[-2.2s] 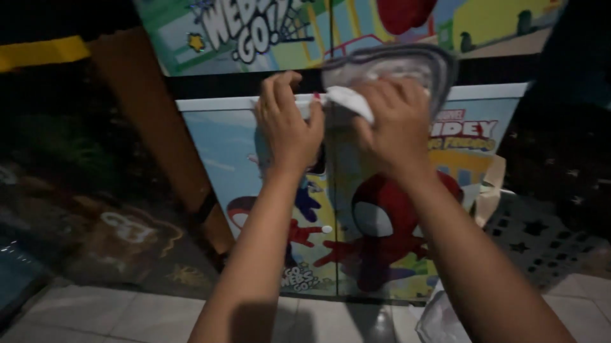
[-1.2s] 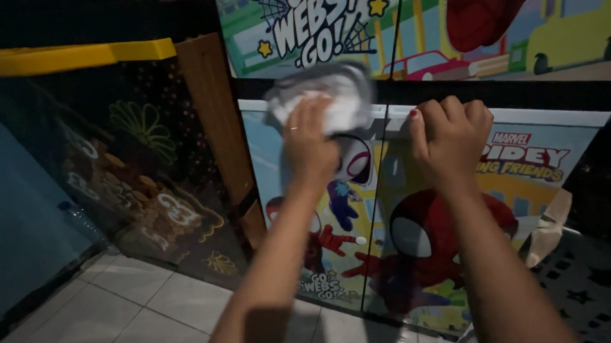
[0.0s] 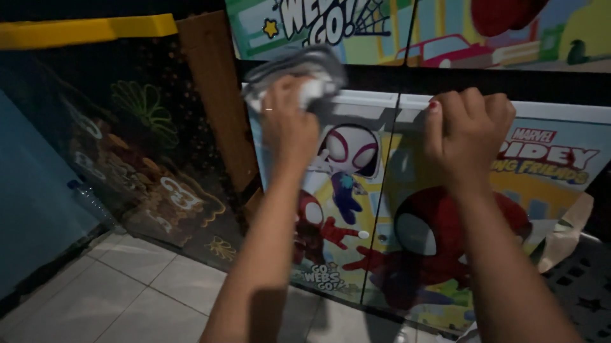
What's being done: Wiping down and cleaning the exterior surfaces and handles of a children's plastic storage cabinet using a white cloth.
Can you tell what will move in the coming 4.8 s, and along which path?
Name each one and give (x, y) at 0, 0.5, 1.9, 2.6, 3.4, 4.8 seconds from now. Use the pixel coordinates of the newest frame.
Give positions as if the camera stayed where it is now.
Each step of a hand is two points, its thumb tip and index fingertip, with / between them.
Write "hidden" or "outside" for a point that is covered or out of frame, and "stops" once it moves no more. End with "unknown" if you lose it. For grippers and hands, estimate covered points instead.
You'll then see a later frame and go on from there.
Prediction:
white cloth with grey trim: (294, 82) (384, 91) (291, 86) (319, 86) (280, 149) (342, 206)
left hand: (302, 119)/(309, 86) (398, 125)/(413, 88) (301, 107)/(294, 82) (330, 112)/(340, 83) (294, 172)/(295, 135) (345, 221)/(362, 198)
right hand: (442, 110)/(441, 109) (438, 113)/(449, 106) (448, 112)/(446, 116) (471, 116)/(480, 106) (448, 112)/(448, 115) (444, 108)/(446, 106)

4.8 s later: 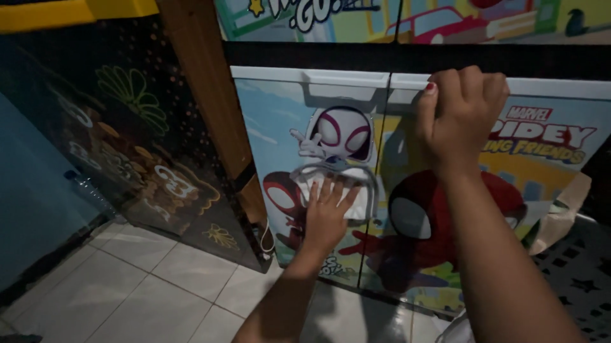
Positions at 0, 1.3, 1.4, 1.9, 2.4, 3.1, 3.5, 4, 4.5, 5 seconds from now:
white cloth with grey trim: (336, 192) (347, 127) (341, 145) (343, 121) (261, 118) (379, 80) (251, 83) (368, 80) (271, 77) (266, 180)
left hand: (339, 208)/(356, 185) (355, 159)/(366, 128) (347, 170)/(361, 144) (359, 145)/(365, 118) (288, 123)/(257, 109) (398, 115)/(411, 71) (277, 102)/(265, 67) (391, 118)/(399, 70) (302, 104)/(292, 59) (295, 189)/(274, 162)
right hand: (436, 89)/(438, 86) (438, 89)/(441, 90) (438, 91)/(440, 90) (437, 96)/(441, 92) (437, 95)/(440, 94) (445, 100)/(454, 89) (440, 94)/(442, 97) (445, 99)/(448, 92) (438, 93)/(440, 94) (439, 97)/(441, 94)

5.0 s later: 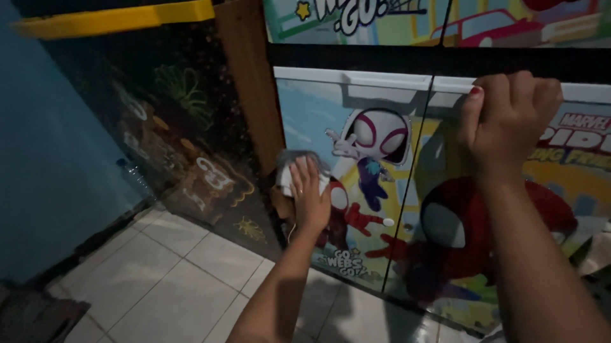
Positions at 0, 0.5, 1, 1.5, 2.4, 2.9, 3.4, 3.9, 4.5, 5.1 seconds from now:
white cloth with grey trim: (302, 173) (398, 157) (581, 190) (437, 188) (430, 213) (559, 175) (526, 194) (438, 267) (522, 219) (605, 171)
left hand: (329, 184)/(310, 157) (430, 171)/(413, 136) (429, 149)/(425, 129) (390, 98)/(390, 79) (382, 100)/(392, 80) stops
right hand: (484, 99)/(487, 96) (480, 141)/(494, 122) (568, 199)/(594, 196) (427, 209)/(413, 176) (436, 239)/(420, 198) (528, 205)/(559, 157) (513, 211)/(518, 177) (439, 290)/(432, 248) (522, 242)/(516, 201) (580, 216)/(606, 161)

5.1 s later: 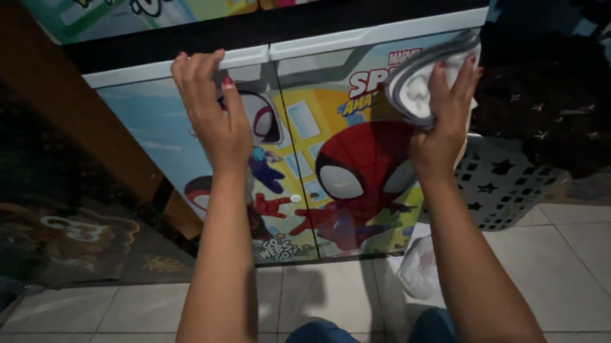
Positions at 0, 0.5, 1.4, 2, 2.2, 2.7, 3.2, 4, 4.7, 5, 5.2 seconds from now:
white cloth with grey trim: (435, 82) (396, 200) (386, 177) (345, 187) (342, 217) (388, 74) (330, 168) (307, 151) (392, 81) (302, 121) (373, 89)
right hand: (433, 125)/(433, 74) (396, 222)/(395, 189) (392, 187)/(377, 164) (349, 201)/(326, 176) (347, 233)/(319, 213) (382, 113)/(388, 52) (326, 182)/(304, 161) (318, 157)/(279, 148) (368, 118)/(401, 54) (301, 138)/(265, 118) (369, 117)/(351, 71)

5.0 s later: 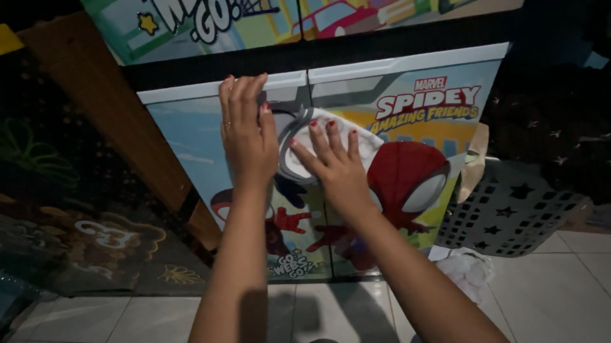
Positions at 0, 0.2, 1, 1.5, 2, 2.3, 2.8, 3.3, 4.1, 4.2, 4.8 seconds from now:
white cloth with grey trim: (327, 145) (395, 118) (330, 78) (467, 51) (391, 108) (322, 169) (301, 195) (222, 268) (224, 318) (232, 329) outside
left hand: (264, 108)/(264, 78) (265, 107)/(263, 78) (256, 106)/(258, 78) (264, 104)/(259, 76) (265, 107)/(257, 75) (262, 112)/(256, 74) (238, 202)/(228, 174) (171, 293)/(161, 260) outside outside outside
right hand: (323, 161)/(292, 141) (389, 144)/(375, 101) (305, 121)/(292, 68) (436, 87)/(457, 47) (373, 146)/(380, 93) (331, 195)/(301, 165) (307, 189)/(305, 191) (256, 252)/(249, 245) (262, 288)/(246, 272) (268, 295)/(250, 277) (119, 313)/(111, 291)

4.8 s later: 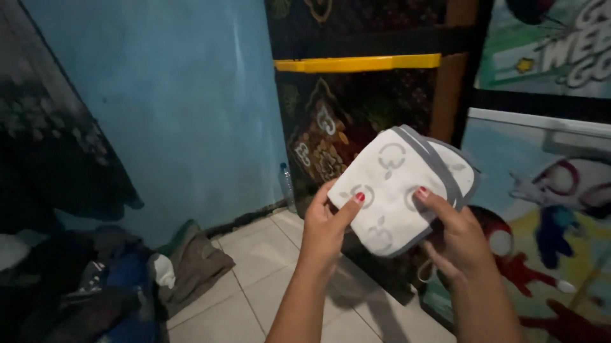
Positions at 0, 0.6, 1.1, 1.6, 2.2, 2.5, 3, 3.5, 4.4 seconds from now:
white cloth with grey trim: (401, 191) (335, 33) (305, 58) (314, 64) (318, 70) (347, 48) outside outside (383, 12)
left hand: (357, 197)/(352, 179) (299, 62)/(298, 50) (292, 57)/(295, 56) (304, 64)/(296, 79) (311, 59)/(304, 73) (311, 53)/(309, 68) (311, 62)/(303, 82) stops
right hand: (426, 194)/(417, 185) (337, 60)/(323, 25) (304, 67)/(313, 56) (311, 71)/(320, 64) (318, 79)/(326, 62) (344, 62)/(357, 52) (350, 16)/outside (395, 17)/outside (362, 51)/(362, 7)

